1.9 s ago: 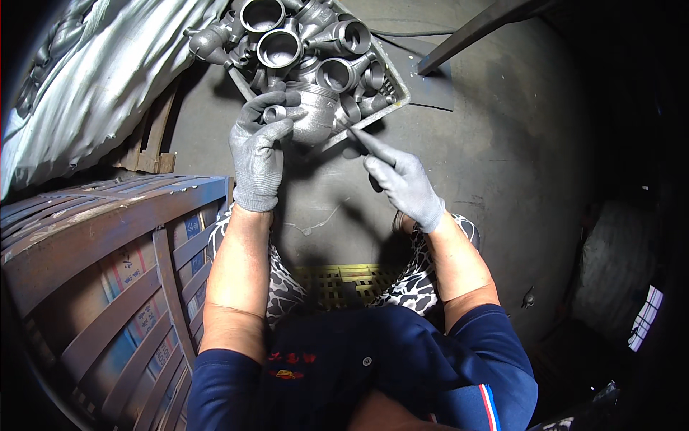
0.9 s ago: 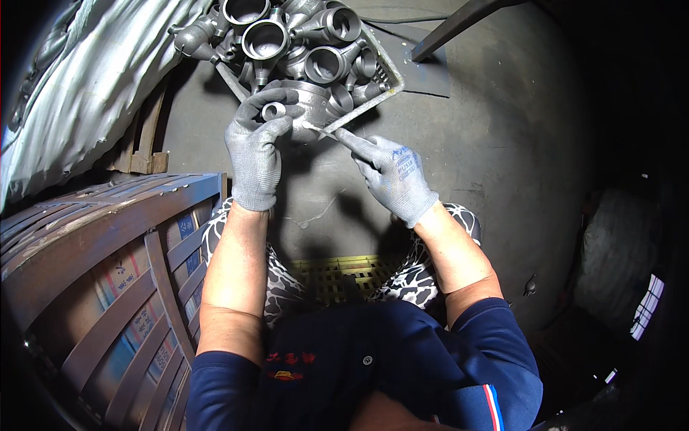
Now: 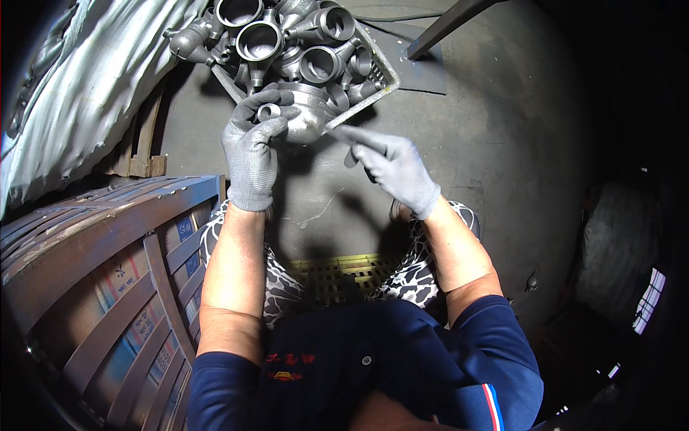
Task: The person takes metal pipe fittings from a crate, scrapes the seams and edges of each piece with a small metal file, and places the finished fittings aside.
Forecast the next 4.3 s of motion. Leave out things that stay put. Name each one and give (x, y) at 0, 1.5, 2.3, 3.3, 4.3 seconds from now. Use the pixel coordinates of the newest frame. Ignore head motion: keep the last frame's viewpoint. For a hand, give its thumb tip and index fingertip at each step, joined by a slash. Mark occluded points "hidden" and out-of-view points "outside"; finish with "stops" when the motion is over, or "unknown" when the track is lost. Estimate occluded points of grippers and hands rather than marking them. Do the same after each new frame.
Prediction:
silver cast metal pipe fitting: (299, 113) (337, 121) (343, 124) (305, 121) (332, 118)
small flat metal file: (334, 134) (381, 104) (388, 99) (373, 114) (414, 90)
left hand: (280, 121)/(278, 90) (329, 119)/(317, 93) (327, 127)/(311, 81) (263, 99)/(264, 93) (311, 127)/(299, 90)
right hand: (357, 154)/(345, 127) (359, 128)/(354, 125) (366, 122)/(361, 124) (355, 137)/(345, 126) (383, 115)/(375, 108)

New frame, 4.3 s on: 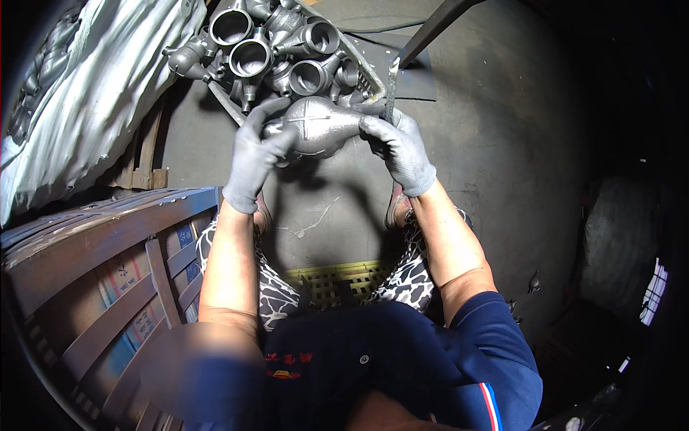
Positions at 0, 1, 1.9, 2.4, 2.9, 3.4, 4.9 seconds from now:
silver cast metal pipe fitting: (315, 126) (297, 127) (303, 130) (306, 131) stops
small flat metal file: (391, 95) (326, 142) (335, 143) (348, 118) (335, 145) (337, 145) (394, 106)
left hand: (296, 135)/(285, 102) (306, 153)/(274, 102) (308, 157)/(280, 106) (315, 161)/(286, 108) (309, 160)/(285, 105) (310, 159)/(284, 106) (316, 163)/(290, 107)
right hand: (362, 120)/(356, 114) (355, 159)/(338, 135) (360, 157)/(343, 142) (365, 139)/(353, 125) (357, 162)/(346, 145) (361, 161)/(349, 145) (367, 136)/(363, 114)

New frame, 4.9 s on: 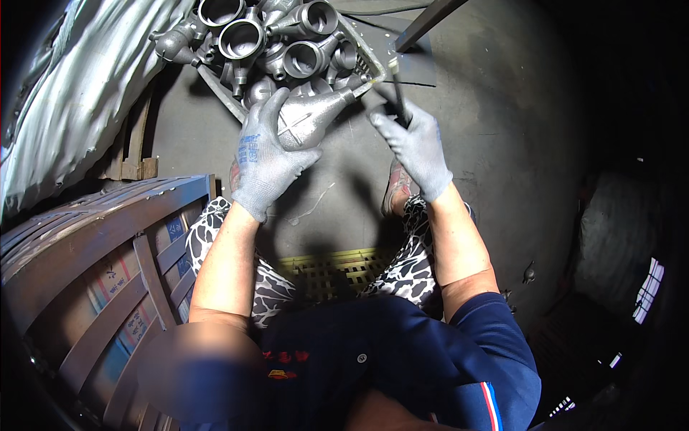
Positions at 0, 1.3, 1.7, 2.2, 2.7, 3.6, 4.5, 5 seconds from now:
silver cast metal pipe fitting: (307, 117) (333, 135) (335, 130) (330, 125) (300, 114) (294, 117) (295, 118) (311, 122)
small flat metal file: (398, 93) (400, 89) (409, 89) (397, 82) (343, 133) (342, 126) (332, 125) (383, 90)
left hand: (313, 151)/(286, 91) (333, 138)/(318, 102) (340, 159)/(322, 101) (340, 159)/(312, 93) (308, 140)/(283, 89) (302, 141)/(277, 90) (298, 143)/(279, 94) (314, 154)/(294, 96)
right hand: (369, 123)/(365, 99) (357, 106)/(354, 103) (366, 105)/(361, 102) (362, 106)/(355, 93) (356, 148)/(342, 137) (356, 148)/(343, 124) (364, 148)/(338, 123) (362, 116)/(363, 89)

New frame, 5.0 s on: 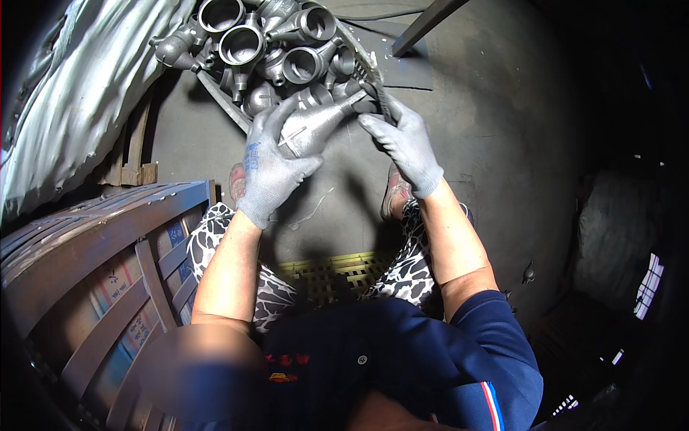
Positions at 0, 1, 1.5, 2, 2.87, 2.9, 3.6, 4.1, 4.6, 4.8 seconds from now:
silver cast metal pipe fitting: (310, 127) (334, 137) (331, 129) (331, 127) (310, 123) (309, 122) (315, 126) (284, 139) hidden hidden
small flat metal file: (381, 95) (396, 89) (403, 86) (404, 85) (391, 92) (391, 91) (386, 99) (358, 135) (314, 129) (319, 111)
left hand: (314, 159)/(294, 101) (341, 163)/(337, 116) (307, 132)/(294, 112) (310, 130)/(297, 108) (263, 116)/(261, 100) (263, 117)/(261, 100) (237, 118)/(256, 99) (199, 217)/(167, 161) unknown
right hand: (360, 121)/(361, 94) (361, 106)/(355, 103) (368, 99)/(362, 96) (368, 97)/(362, 95) (363, 112)/(354, 102) (365, 112)/(355, 101) (370, 108)/(356, 125) (356, 121)/(346, 151) (330, 139)/(310, 129) (328, 137)/(317, 139)

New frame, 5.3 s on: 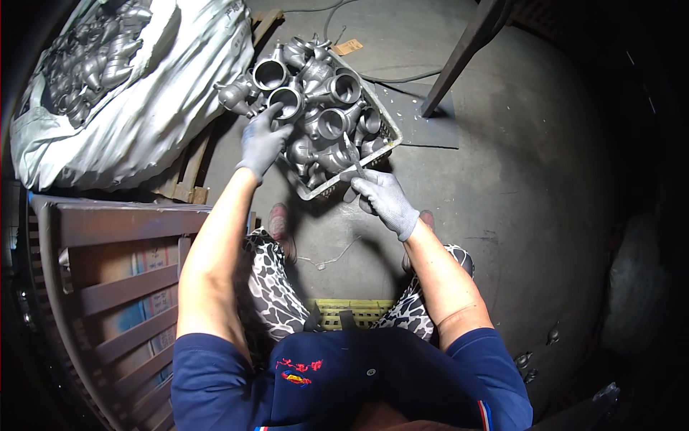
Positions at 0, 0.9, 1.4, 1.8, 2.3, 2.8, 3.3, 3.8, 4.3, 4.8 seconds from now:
small flat metal file: (354, 158) (384, 140) (372, 148) (360, 172) (371, 142) (361, 148) (339, 189) (334, 193) (335, 199) (339, 194)
silver cast metal pipe fitting: (284, 107) (346, 172) (340, 167) (333, 168) (337, 160) (315, 163) (310, 187) (310, 193) stops
left hand: (285, 127)/(277, 104) (320, 182)/(330, 172) (328, 186)/(337, 169) (328, 182)/(338, 165) (330, 185)/(336, 166) (300, 171)/(310, 163) (302, 170)/(308, 180) (307, 173)/(314, 181) (314, 177)/(318, 184) (313, 175)/(317, 184)
right hand: (355, 182)/(342, 177) (368, 149)/(364, 142) (357, 171)/(354, 151) (352, 182)/(344, 159) (363, 156)/(354, 155) (356, 172)/(362, 146) (362, 201)/(347, 184) (362, 206)/(344, 190) (366, 211)/(344, 196) (364, 203)/(349, 191)

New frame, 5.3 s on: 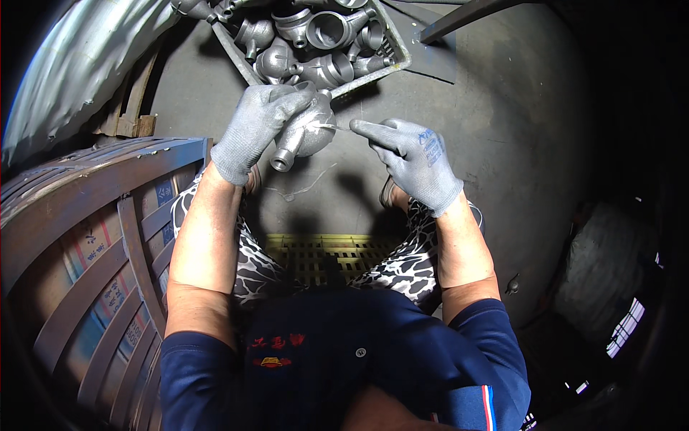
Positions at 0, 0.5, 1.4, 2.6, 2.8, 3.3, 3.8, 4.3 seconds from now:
small flat metal file: (342, 129) (341, 138) (358, 85) (395, 75) (379, 103) (402, 68) (412, 65) (433, 78)
silver cast metal pipe fitting: (307, 124) (307, 123) (322, 103) (332, 91) (336, 98) (342, 113) (350, 128) (353, 103)
left hand: (306, 98)/(307, 109) (305, 95)/(309, 102) (309, 91)/(316, 96) (323, 116)/(334, 87) (333, 126)/(340, 96) (340, 128)/(346, 106) (341, 141)/(351, 119) (342, 128)/(334, 74)
right hand: (378, 144)/(357, 124) (381, 149)/(357, 128) (332, 101)/(342, 76) (354, 107)/(365, 70) (346, 107)/(370, 67) (376, 78)/(370, 69) (393, 72)/(373, 81) (411, 69)/(391, 80)

